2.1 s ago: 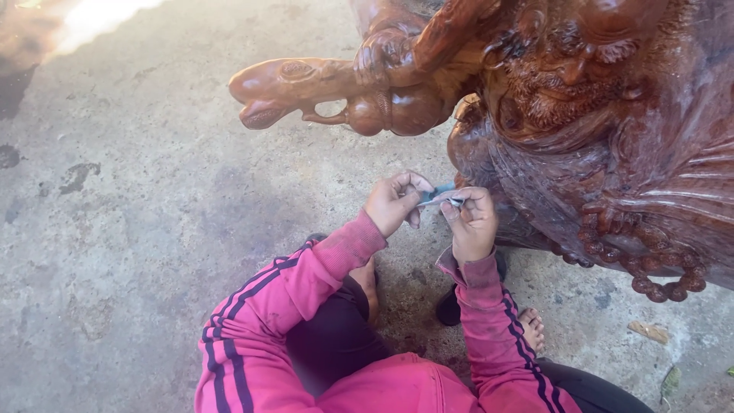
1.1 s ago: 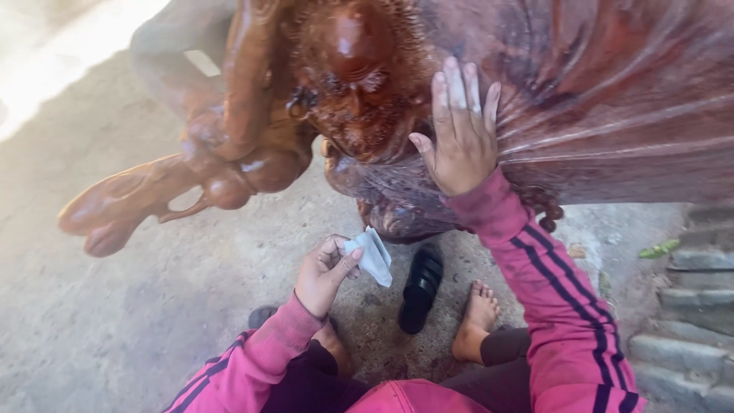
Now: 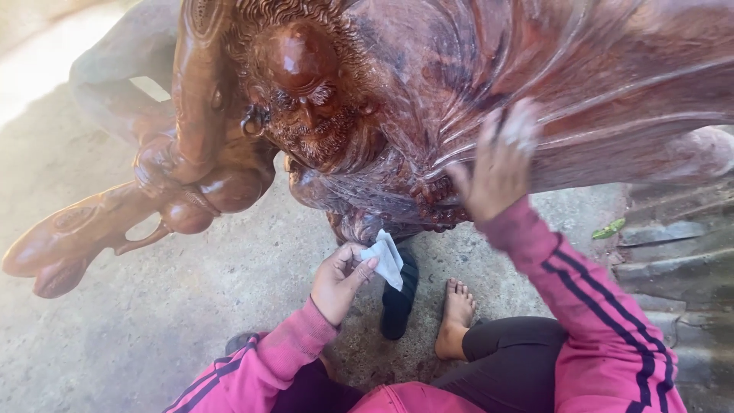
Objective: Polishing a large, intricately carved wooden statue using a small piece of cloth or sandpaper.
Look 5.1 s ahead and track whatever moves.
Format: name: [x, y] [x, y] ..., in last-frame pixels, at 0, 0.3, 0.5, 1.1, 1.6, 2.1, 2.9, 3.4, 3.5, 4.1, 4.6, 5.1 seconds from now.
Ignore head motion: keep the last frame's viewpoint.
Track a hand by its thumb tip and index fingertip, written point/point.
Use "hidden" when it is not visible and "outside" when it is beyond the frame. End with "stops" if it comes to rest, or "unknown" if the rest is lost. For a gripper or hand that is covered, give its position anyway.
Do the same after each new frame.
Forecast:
small blue-gray sandpaper piece: [384, 258] [413, 253] [482, 224] [718, 101] outside [676, 93] [482, 155] [505, 164] [535, 156] [706, 73] [613, 111] [605, 136]
left hand: [375, 261]/[372, 261] [404, 260]/[405, 254] [418, 256]/[424, 247] [441, 295]/[454, 280] [439, 294]/[450, 280] [440, 295]/[445, 284] [437, 293]/[438, 282] [439, 297]/[448, 288] [437, 296]/[446, 287] [435, 288]/[442, 282] stops
right hand: [446, 164]/[489, 111] [407, 273]/[407, 244] [465, 238]/[473, 219] [678, 104]/[716, 82] [725, 92]/outside [633, 117]/[639, 95] [503, 160]/[486, 145] [519, 157]/[517, 143] [553, 148]/[545, 133] [652, 96]/[646, 78] [654, 101]/[661, 71] [614, 152]/[649, 129]

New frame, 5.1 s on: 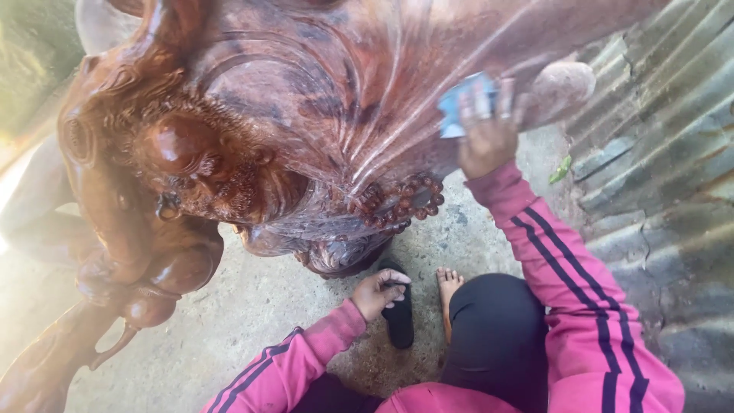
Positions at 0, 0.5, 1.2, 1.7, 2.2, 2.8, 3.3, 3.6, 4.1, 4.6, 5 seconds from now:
small blue-gray sandpaper piece: [464, 106] [512, 133] [552, 94] [540, 144] [405, 41] [255, 102] [251, 107] [310, 144] [316, 150] [323, 159] [312, 172]
left hand: [401, 291]/[406, 282] [399, 286]/[404, 277] [399, 285]/[404, 277] [399, 289]/[406, 281] [403, 295]/[408, 287] [396, 301]/[402, 292] [394, 304]/[401, 296] [392, 304]/[397, 297] [400, 299]/[402, 289] [398, 300]/[400, 289] [404, 294]/[407, 282]
right hand: [479, 114]/[491, 88] [518, 143]/[525, 111] [549, 110]/[563, 75] [528, 156]/[545, 125] [403, 69]/[398, 34] [278, 134]/[252, 109] [273, 149]/[250, 119] [316, 171]/[297, 144] [316, 177]/[298, 150] [323, 187]/[304, 159] [318, 192]/[296, 172]

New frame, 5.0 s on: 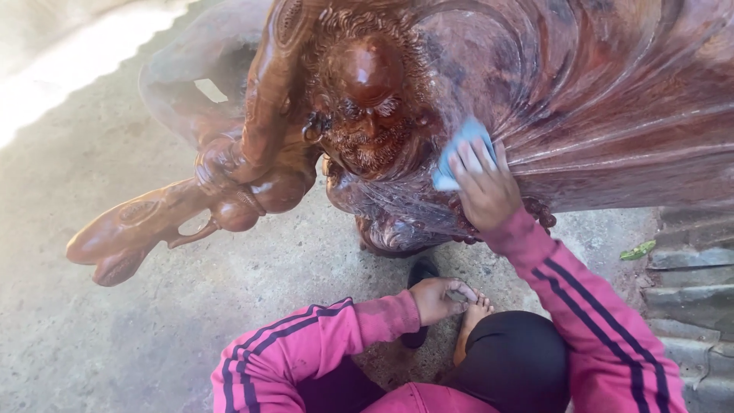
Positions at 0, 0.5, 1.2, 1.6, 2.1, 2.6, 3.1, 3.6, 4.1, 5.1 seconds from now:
small blue-gray sandpaper piece: [461, 154] [463, 173] [448, 138] [436, 200] [373, 234] [386, 193] [377, 195] [387, 189] [393, 188] [367, 186]
left hand: [465, 309]/[471, 299] [462, 310]/[467, 299] [464, 307]/[468, 296] [436, 265]/[427, 249] [375, 223]/[376, 220] [389, 179]/[383, 191] [384, 181]/[382, 188] [394, 179]/[387, 192] [407, 173]/[398, 184] [380, 178]/[367, 188]
right hand: [455, 176]/[446, 146] [461, 189]/[448, 162] [450, 172]/[441, 142] [443, 226]/[430, 200] [420, 255]/[407, 234] [478, 225]/[463, 206] [477, 226]/[463, 209] [477, 225]/[465, 210] [481, 225]/[467, 209] [483, 222]/[466, 206]

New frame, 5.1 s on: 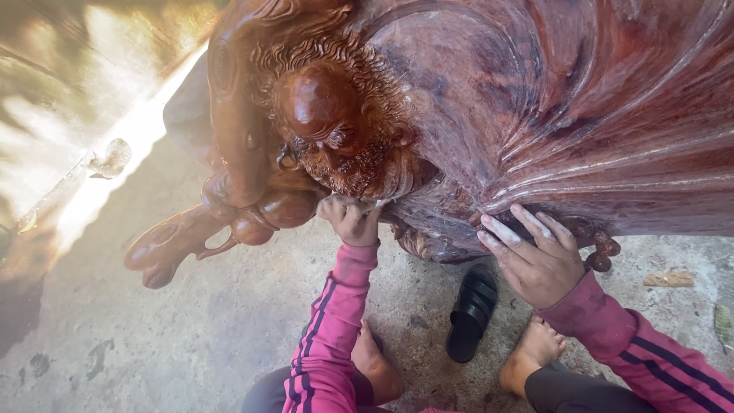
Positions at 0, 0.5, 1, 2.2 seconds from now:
small blue-gray sandpaper piece: [373, 205] [402, 204] hidden [451, 294]
left hand: [387, 197]/[374, 207] [399, 204]/[393, 212] [398, 197]/[393, 204] [347, 410]/[342, 407]
right hand: [502, 250]/[477, 232] [505, 251]/[482, 236] [512, 244]/[487, 229] [454, 319]/[426, 281]

